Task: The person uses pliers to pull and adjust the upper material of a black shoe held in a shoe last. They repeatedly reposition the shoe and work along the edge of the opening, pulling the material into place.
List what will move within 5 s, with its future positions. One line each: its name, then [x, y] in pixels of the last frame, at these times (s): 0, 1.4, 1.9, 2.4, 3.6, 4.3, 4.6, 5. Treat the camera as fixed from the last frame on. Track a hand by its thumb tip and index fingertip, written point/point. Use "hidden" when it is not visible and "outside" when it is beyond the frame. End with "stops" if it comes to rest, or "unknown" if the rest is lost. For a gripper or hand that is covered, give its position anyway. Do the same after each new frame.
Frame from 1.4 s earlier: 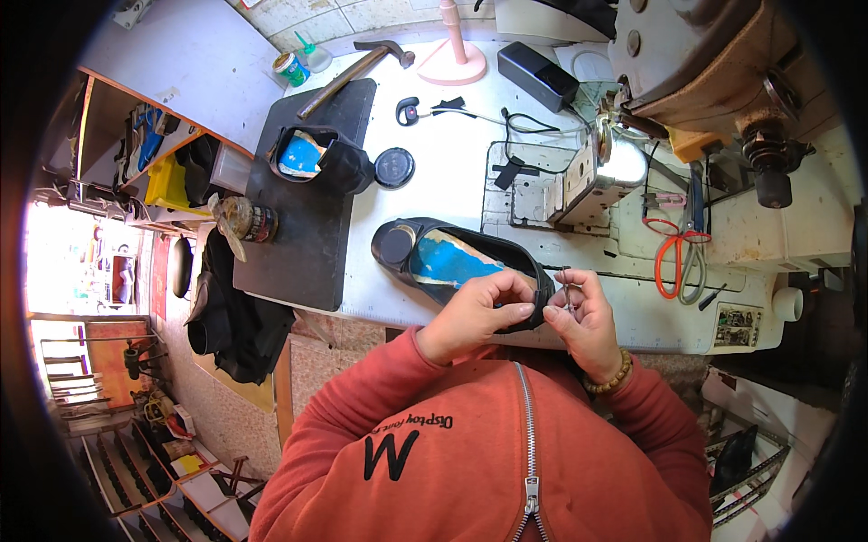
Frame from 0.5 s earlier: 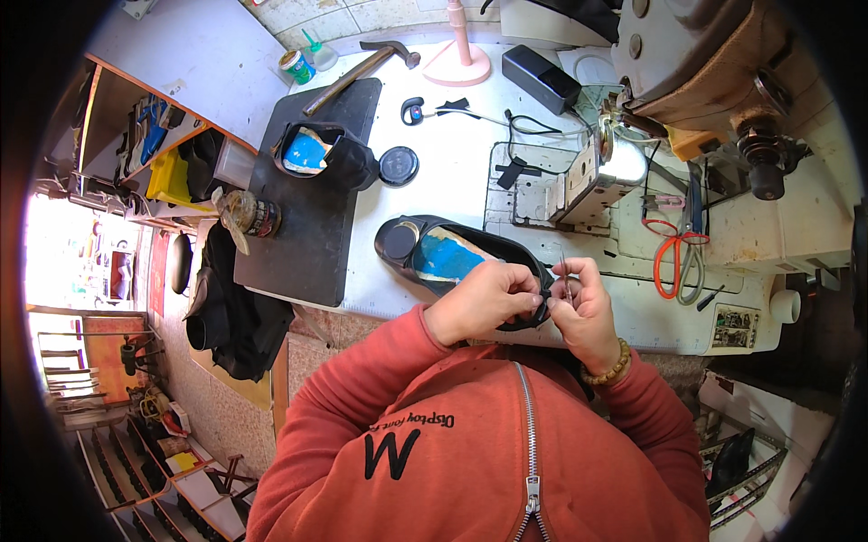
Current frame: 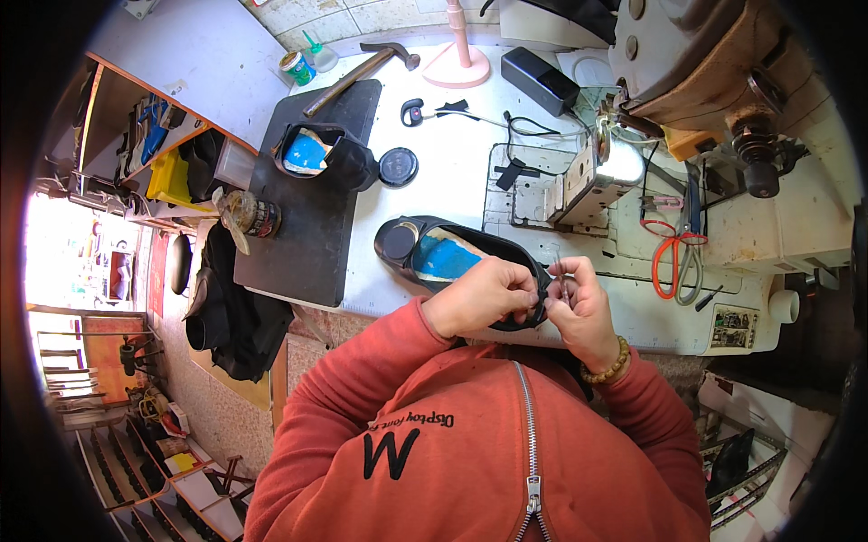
black flat shoe with blue insole: [458, 263] [452, 287] [452, 287] [452, 287] [444, 319] [436, 316] [442, 326] [445, 329]
small metal thread snips: [563, 283] [574, 263] [583, 274] [573, 269] [527, 249] [515, 253] [519, 276] [515, 275]
left hand: [534, 298]/[530, 307] [332, 477]/[268, 452] unknown
right hand: [548, 301]/[552, 272] [553, 266]/[559, 240] [563, 282]/[571, 254] [557, 279]/[570, 255] [503, 265]/[509, 244] [498, 263]/[504, 252] [523, 292]/[533, 278] [522, 291]/[534, 279]

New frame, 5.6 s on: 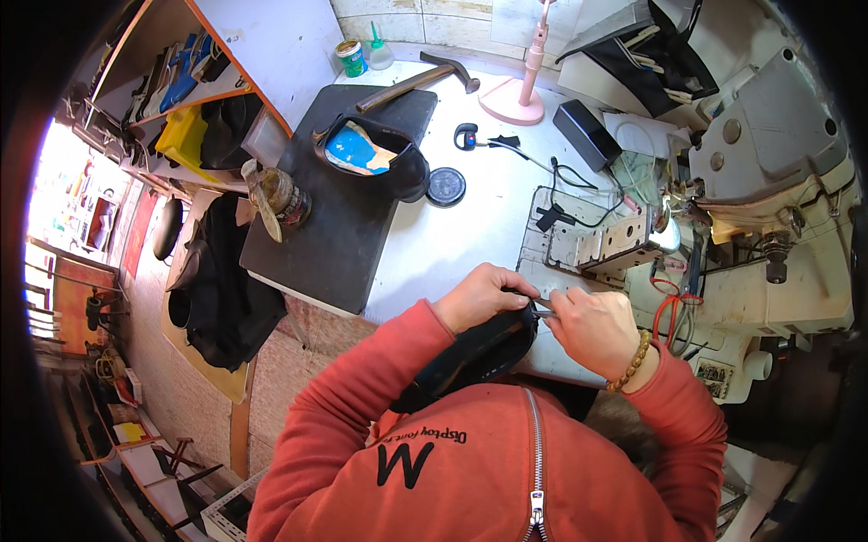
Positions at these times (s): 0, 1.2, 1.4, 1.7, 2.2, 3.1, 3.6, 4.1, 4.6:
black flat shoe with blue insole: [469, 354] [470, 353] [470, 354] [471, 353] [470, 353] [443, 334] [453, 318] [464, 323] [463, 324]
small metal thread snips: [545, 308] [547, 308] [547, 308] [543, 305] [540, 304] [547, 309] [559, 302] stops
left hand: [525, 300]/[537, 296] [525, 306]/[538, 296] [523, 309]/[538, 295] [522, 311]/[536, 293] [524, 309]/[536, 291] [522, 312]/[519, 306] [537, 298]/[533, 294] [548, 299]/[544, 295] [550, 301]/[546, 297]
right hand: [552, 320]/[565, 312] [552, 322]/[565, 310] [552, 320]/[563, 308] [554, 317]/[561, 305] [553, 312]/[561, 311] [543, 322]/[537, 305] [550, 316]/[550, 301] [571, 318]/[566, 285] [572, 318]/[566, 289]

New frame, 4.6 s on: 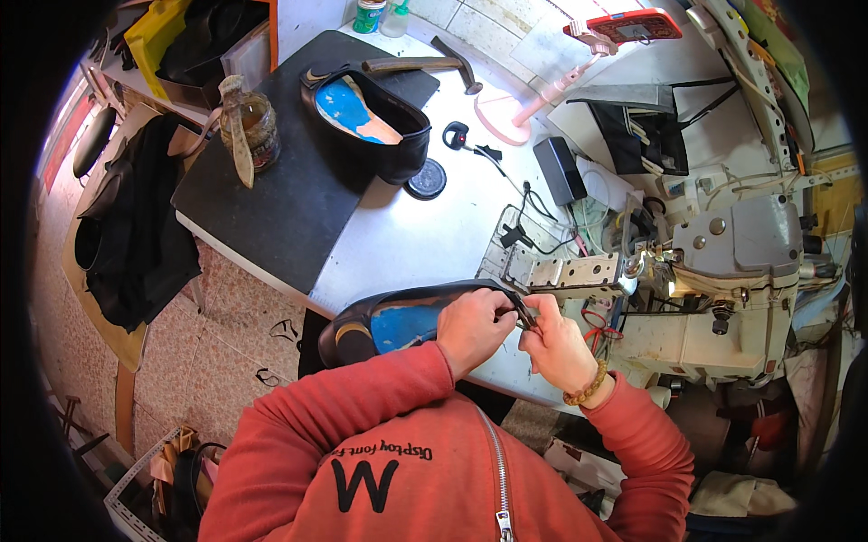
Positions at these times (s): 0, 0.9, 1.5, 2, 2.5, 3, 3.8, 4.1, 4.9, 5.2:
small metal thread snips: [526, 316] [528, 319] [529, 317] [533, 337] stops
right hand: [530, 334]/[530, 306] [533, 331]/[530, 317] [532, 330]/[527, 315] [536, 317]/[528, 332] [532, 323]/[520, 335] stops

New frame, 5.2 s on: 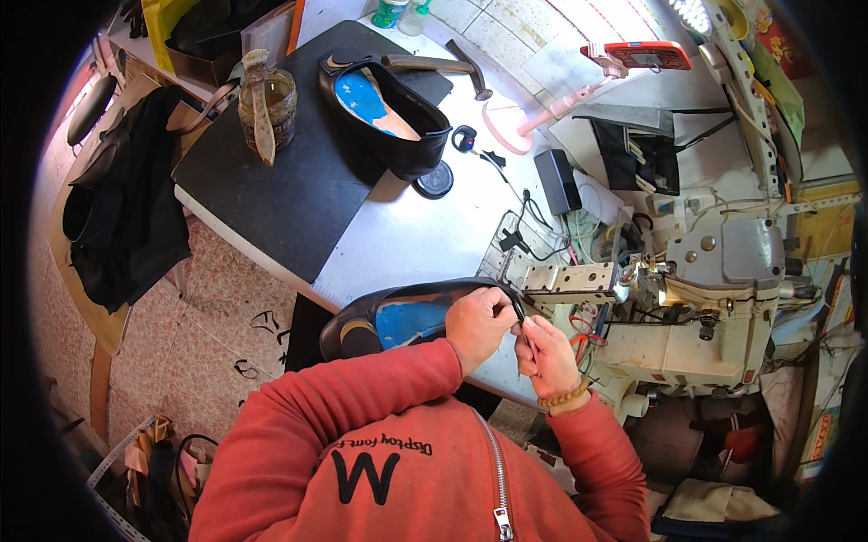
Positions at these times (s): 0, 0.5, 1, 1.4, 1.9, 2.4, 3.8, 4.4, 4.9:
small metal thread snips: [528, 336] [527, 334] [522, 325] [521, 318] [516, 292] [526, 285] [520, 307] stops
right hand: [527, 320]/[521, 332] [529, 320]/[519, 331] [527, 319]/[520, 332] [525, 318]/[518, 331] [516, 301]/[521, 294] [517, 299]/[517, 298] [523, 313]/[523, 329] stops

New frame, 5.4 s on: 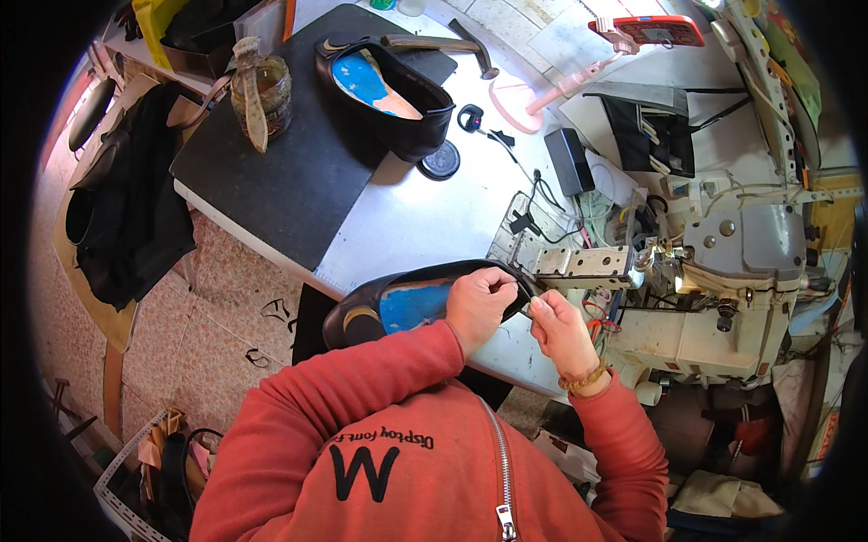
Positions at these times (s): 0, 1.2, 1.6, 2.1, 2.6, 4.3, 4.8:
right hand: [534, 299]/[533, 317] [531, 299]/[532, 317] [530, 299]/[532, 317] [532, 297]/[529, 314] [533, 296]/[534, 316] [531, 297]/[533, 315] [522, 285]/[529, 282]

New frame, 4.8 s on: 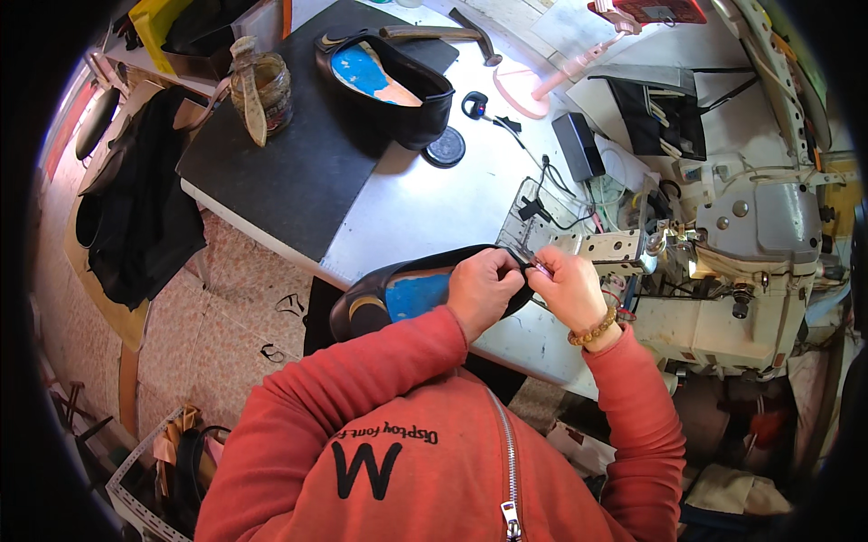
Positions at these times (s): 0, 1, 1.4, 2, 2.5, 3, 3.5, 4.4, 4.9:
black flat shoe with blue insole: [425, 291] [423, 290] [435, 289] [450, 270] [446, 269] [445, 281] [443, 282] [443, 272] [442, 273]
small metal thread snips: [530, 264] [539, 271] [539, 278] [547, 302] [546, 316] [544, 331] [545, 333] [558, 300] [556, 290]
left hand: [515, 273]/[512, 275] [517, 290]/[506, 288] [520, 296]/[507, 303] [520, 321]/[512, 324] [517, 321]/[508, 322] [528, 329]/[524, 331] [531, 329]/[527, 335] [537, 319]/[528, 327] [524, 314]/[518, 319]
right hand: [532, 271]/[539, 269] [534, 285]/[531, 271] [530, 281]/[521, 288] [559, 316]/[559, 314] [551, 320]/[562, 313] [558, 335]/[573, 326] [560, 336]/[571, 323] [555, 320]/[554, 304] [546, 314]/[552, 298]

